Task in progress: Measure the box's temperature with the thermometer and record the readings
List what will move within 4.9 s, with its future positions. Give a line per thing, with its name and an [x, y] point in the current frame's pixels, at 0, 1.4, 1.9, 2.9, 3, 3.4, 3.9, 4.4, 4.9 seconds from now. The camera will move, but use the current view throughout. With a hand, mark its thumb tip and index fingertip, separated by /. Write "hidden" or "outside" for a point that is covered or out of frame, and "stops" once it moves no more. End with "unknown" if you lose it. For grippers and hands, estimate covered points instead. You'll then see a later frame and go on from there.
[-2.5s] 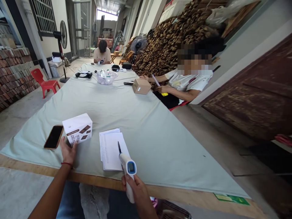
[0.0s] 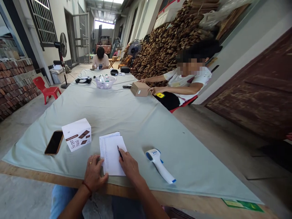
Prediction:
black pen: [120, 153] [127, 176] stops
right hand: [122, 157]/[118, 149] [114, 169]/[114, 173] [113, 169]/[113, 173] [114, 169]/[115, 173] stops

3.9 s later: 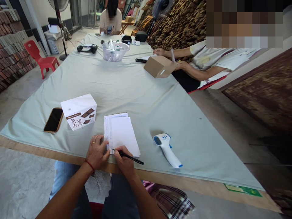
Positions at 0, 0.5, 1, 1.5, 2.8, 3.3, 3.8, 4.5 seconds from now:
white and blue infrared thermometer: [167, 150] [167, 150] [167, 150] [167, 150] [167, 144] [109, 149] [95, 147] [95, 145]
white Super Meal box: [79, 111] [79, 111] [79, 111] [79, 111] [77, 111] [85, 124] stops
black pen: [128, 156] [128, 156] [129, 156] [131, 158] [122, 131] stops
left hand: [107, 150]/[109, 144] [107, 150]/[109, 144] [107, 150]/[109, 144] [107, 149]/[109, 144] [80, 122]/[70, 113] [79, 130]/[79, 126] [79, 132]/[81, 127] [79, 132]/[81, 127]
right hand: [116, 150]/[116, 153] [116, 150]/[116, 153] [117, 150]/[117, 153] [119, 149]/[118, 152] [159, 144]/[156, 146] [106, 152]/[106, 163] [93, 150]/[94, 156] [92, 147]/[91, 156]

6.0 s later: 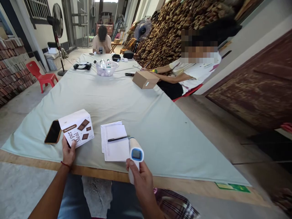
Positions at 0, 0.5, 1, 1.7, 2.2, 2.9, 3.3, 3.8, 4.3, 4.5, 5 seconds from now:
white and blue infrared thermometer: [136, 157] [153, 148] [156, 154] stops
black pen: [119, 139] [119, 139] [117, 139] [128, 162] [125, 162] stops
left hand: [74, 140]/[68, 134] [74, 139]/[70, 140] [106, 155]/[108, 148] [108, 160]/[108, 150] stops
right hand: [129, 159]/[127, 163] [150, 151]/[155, 146] [126, 138]/[123, 136] [114, 157]/[113, 156] [113, 159]/[112, 162] stops

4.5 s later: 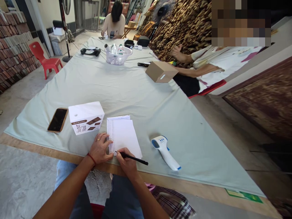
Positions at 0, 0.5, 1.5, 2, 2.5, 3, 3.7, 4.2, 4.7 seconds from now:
white and blue infrared thermometer: [165, 152] [165, 152] [165, 152] [159, 143] [156, 147] [109, 150] [100, 135] stops
white Super Meal box: [87, 117] [87, 117] [87, 117] [87, 117] [85, 117] [91, 128] stops
black pen: [132, 158] [131, 157] [133, 160] [132, 143] stops
left hand: [112, 153]/[113, 144] [112, 154]/[113, 143] [111, 154]/[113, 143] [107, 156]/[107, 153] [85, 129]/[74, 119] [84, 134]/[80, 123] [85, 134]/[84, 126] stops
right hand: [118, 152]/[118, 155] [118, 152]/[118, 155] [128, 147]/[124, 142] [153, 145]/[158, 139] [146, 149]/[148, 148] [102, 153]/[104, 159] [94, 136]/[95, 141] stops

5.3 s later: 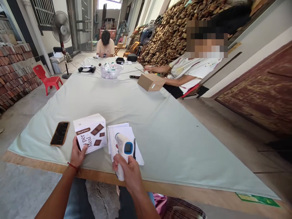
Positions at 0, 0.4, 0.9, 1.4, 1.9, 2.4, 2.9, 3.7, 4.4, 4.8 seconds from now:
white and blue infrared thermometer: [124, 151] [157, 161] [155, 157] [153, 146] [159, 154] stops
black pen: [135, 149] [135, 149] [135, 149] [135, 149] [135, 150] [135, 164] stops
left hand: [86, 144]/[80, 135] [86, 142]/[80, 134] [94, 153]/[90, 146] [112, 156]/[113, 147] [113, 160]/[115, 149] [115, 161]/[116, 150] stops
right hand: [115, 153]/[113, 153] [144, 161]/[141, 166] [148, 157]/[148, 157] [154, 150]/[156, 146] [135, 151]/[129, 144] [130, 155]/[123, 152] [124, 160]/[121, 159] [121, 161]/[121, 163] stops

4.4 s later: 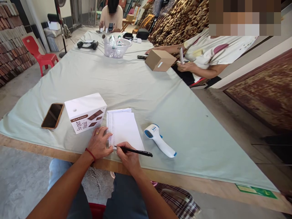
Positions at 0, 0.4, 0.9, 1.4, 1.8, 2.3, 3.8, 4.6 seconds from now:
white and blue infrared thermometer: [159, 141] [159, 141] [159, 141] [159, 141] [159, 141] [159, 141] [101, 132] [101, 132]
white Super Meal box: [86, 113] [86, 113] [86, 113] [86, 113] [86, 113] [86, 113] [89, 124] [90, 124]
black pen: [134, 151] [133, 151] [132, 151] [134, 151] [133, 151] [132, 141] [115, 125] [115, 125]
left hand: [110, 146]/[112, 136] [111, 146]/[112, 136] [110, 146]/[112, 136] [110, 146]/[113, 136] [110, 146]/[112, 136] [109, 145]/[112, 136] [81, 131]/[83, 124] [81, 131]/[83, 126]
right hand: [118, 147]/[117, 149] [118, 147]/[117, 149] [117, 147]/[117, 149] [119, 147]/[118, 149] [118, 147]/[118, 149] [133, 134]/[126, 128] [92, 134]/[93, 138] [92, 134]/[94, 139]

